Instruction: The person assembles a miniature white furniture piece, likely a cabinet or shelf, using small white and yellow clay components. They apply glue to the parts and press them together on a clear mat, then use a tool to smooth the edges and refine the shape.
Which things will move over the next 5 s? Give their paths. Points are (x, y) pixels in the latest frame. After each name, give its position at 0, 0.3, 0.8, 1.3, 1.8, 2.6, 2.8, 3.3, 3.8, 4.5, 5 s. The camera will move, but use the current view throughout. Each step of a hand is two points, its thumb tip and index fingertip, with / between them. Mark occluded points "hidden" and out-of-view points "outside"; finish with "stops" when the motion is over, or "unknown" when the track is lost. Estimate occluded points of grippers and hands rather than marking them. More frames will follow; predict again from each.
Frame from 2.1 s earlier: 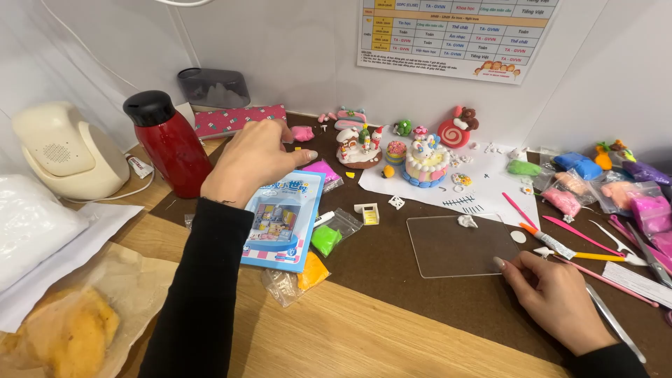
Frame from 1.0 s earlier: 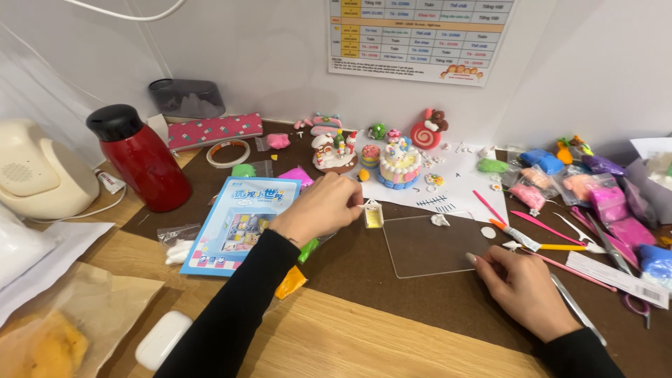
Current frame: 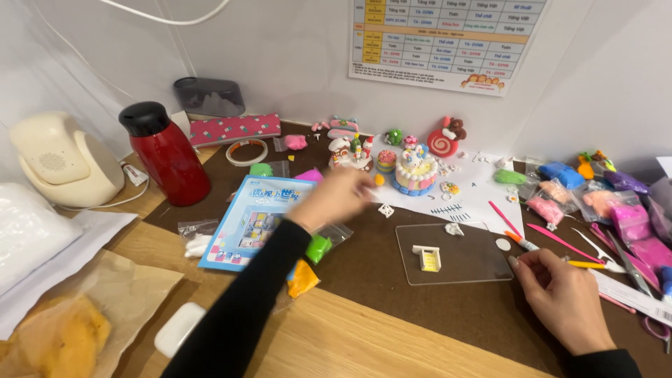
small yellow shelf piece: (291, 158) (314, 162) (357, 172) (408, 183) (433, 196) (477, 220) (489, 227) (487, 230) (477, 235) (454, 246) (443, 256)
left hand: (367, 198)/(376, 188) (301, 156)/(291, 151) (290, 165)/(288, 144) (406, 172)/(405, 184) (446, 212)/(447, 210) (412, 263)/(446, 242) (426, 272)/(449, 261) (423, 257)/(430, 247) (424, 268)/(421, 263) (427, 259)/(425, 257) (428, 269)/(427, 262)
right hand: (516, 266)/(522, 271) (516, 270)/(517, 273) (511, 270)/(513, 273) (466, 217)/(463, 219) (463, 228)/(460, 228) (477, 234)/(472, 226) (489, 224)/(481, 227) (486, 229)/(482, 229) (477, 237)/(470, 232) (458, 249)/(452, 246) (448, 257)/(445, 256)

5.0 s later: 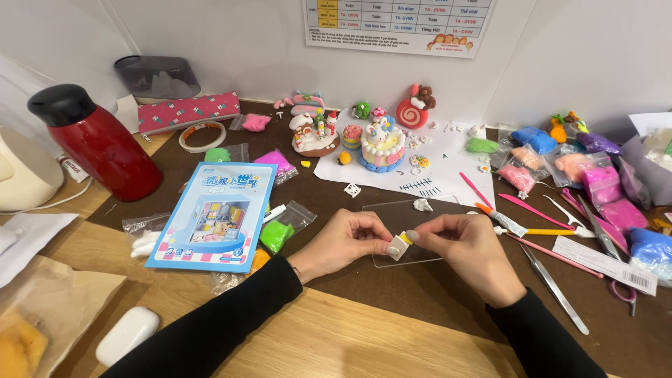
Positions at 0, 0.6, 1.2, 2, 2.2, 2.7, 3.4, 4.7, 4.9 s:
small yellow shelf piece: (405, 237) (405, 237) (411, 232) (414, 229) (417, 229) (412, 229) (426, 225) (401, 236) (399, 237)
right hand: (414, 237)/(412, 235) (413, 239)/(411, 238) (417, 235)/(416, 231) (421, 227)/(420, 220) (422, 228)/(420, 219) (420, 234)/(417, 217) (428, 231)/(416, 216) (409, 240)/(406, 233) (408, 241)/(404, 235)

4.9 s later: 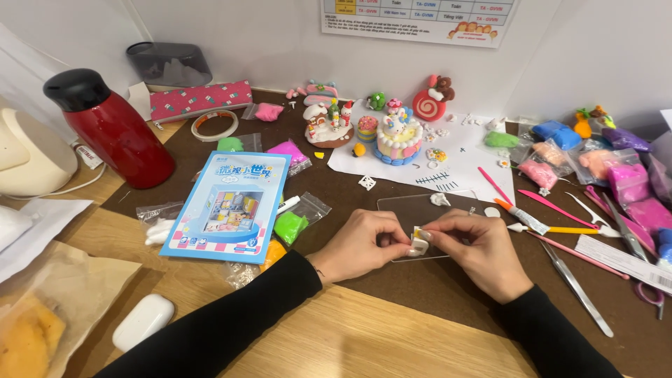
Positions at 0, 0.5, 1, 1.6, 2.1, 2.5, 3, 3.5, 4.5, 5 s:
small yellow shelf piece: (319, 155) (319, 155) (319, 155) (319, 155) (319, 155) (319, 155) (319, 155) (319, 155) (319, 155) (367, 177)
left hand: (406, 248)/(407, 247) (409, 251)/(404, 253) (409, 250)/(403, 252) (410, 251)/(404, 253) (411, 251)/(405, 252) (410, 250)/(404, 252) (410, 249)/(404, 252) (403, 228)/(402, 229) (292, 159)/(298, 160) (302, 154)/(317, 150)
right hand: (425, 236)/(421, 231) (429, 237)/(426, 241) (431, 239)/(427, 240) (429, 241)/(424, 243) (429, 241)/(424, 242) (428, 241)/(422, 244) (442, 230)/(434, 230) (460, 222)/(450, 220) (468, 213)/(462, 216) (471, 208)/(467, 217)

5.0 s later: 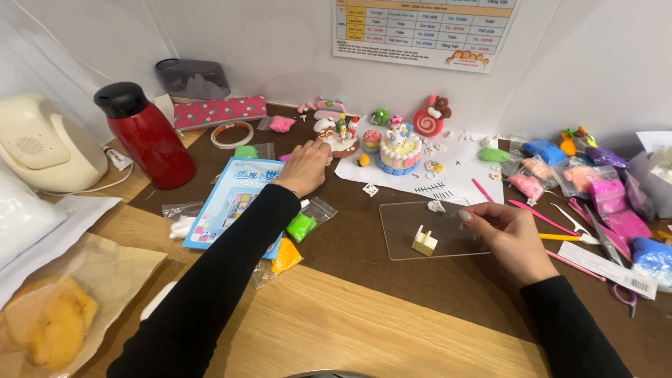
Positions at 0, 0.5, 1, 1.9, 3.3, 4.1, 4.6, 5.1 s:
small yellow shelf piece: (370, 184) (434, 213) (447, 235) (444, 234) (430, 238) stops
left hand: (312, 164)/(325, 160) (428, 218)/(444, 207) (427, 244)/(430, 207) (419, 248)/(423, 228) (431, 248)/(434, 224) (412, 232)/(410, 226) (422, 238)/(419, 235) (425, 238)/(421, 237)
right hand: (463, 214)/(461, 223) (449, 224)/(446, 213) (452, 236)/(451, 233) (453, 235)/(452, 230) (439, 238)/(435, 235) stops

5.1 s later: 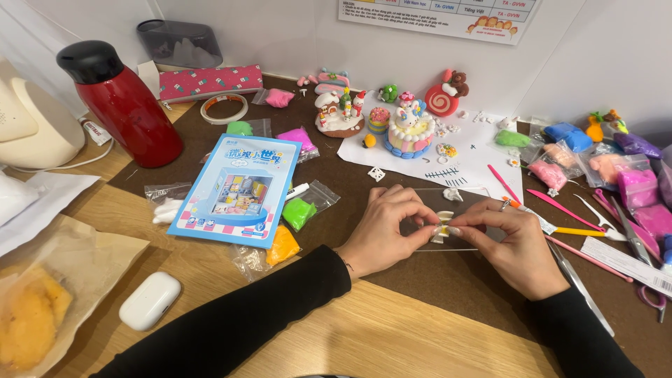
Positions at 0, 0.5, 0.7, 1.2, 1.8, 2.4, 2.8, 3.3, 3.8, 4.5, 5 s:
small yellow shelf piece: (444, 230) (447, 227) (482, 217) (476, 237) stops
small glue tube: hidden hidden hidden (538, 219) (531, 214) (512, 219) (497, 226) (512, 224) (501, 226) (491, 227) (504, 229)
orange glue cap: hidden hidden hidden (512, 202) (512, 202) (502, 185) (504, 201) (521, 191) (511, 197) (498, 201) (513, 203)
left hand: (439, 229)/(435, 228) (435, 229)/(434, 221) (428, 219)/(426, 216) (405, 146)/(406, 141) (358, 95)/(358, 99) (496, 186)/(512, 165) (536, 202)/(537, 196) (545, 194)/(547, 189) (543, 198)/(538, 190) (526, 189)/(528, 180) (536, 195)/(534, 190)
right hand: (453, 230)/(450, 228) (461, 229)/(457, 223) (492, 217)/(491, 216) (569, 195)/(567, 189) (534, 219)/(538, 219) (518, 219)/(498, 212) (505, 226)/(482, 222) (519, 223)/(493, 223) (507, 227)/(482, 227) (498, 236)/(476, 230) (506, 230)/(483, 230)

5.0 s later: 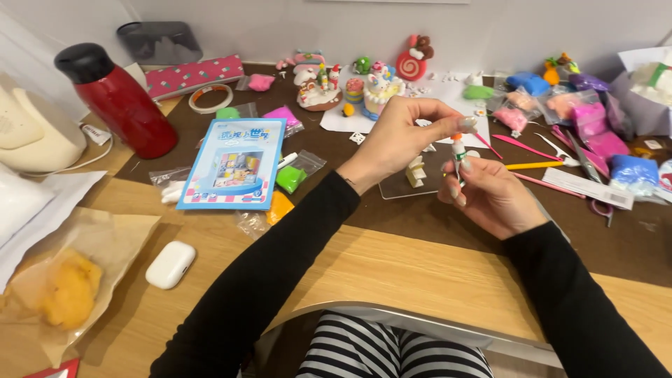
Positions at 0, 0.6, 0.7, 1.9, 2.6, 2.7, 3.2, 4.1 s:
small yellow shelf piece: (415, 172) (415, 172) (415, 172) (418, 174) (412, 173) (412, 172) (410, 161) (430, 150)
small glue tube: (460, 163) (470, 161) (467, 159) (464, 164) (460, 167) (459, 168) (459, 164) (478, 146)
orange glue cap: (456, 131) hidden hidden (351, 146) stops
left hand: (473, 122)/(472, 119) (363, 150)/(357, 136) (379, 137)/(375, 134) (417, 160)/(411, 167) (411, 159)/(408, 166) (410, 159)/(408, 165) (407, 151)/(409, 151) (422, 139)/(422, 137)
right hand: (461, 162)/(443, 166) (473, 167)/(457, 170) (471, 167)/(459, 175) (469, 167)/(456, 166) (466, 169)/(457, 170) (465, 170)/(457, 170) (465, 165)/(455, 162) (483, 151)/(476, 140)

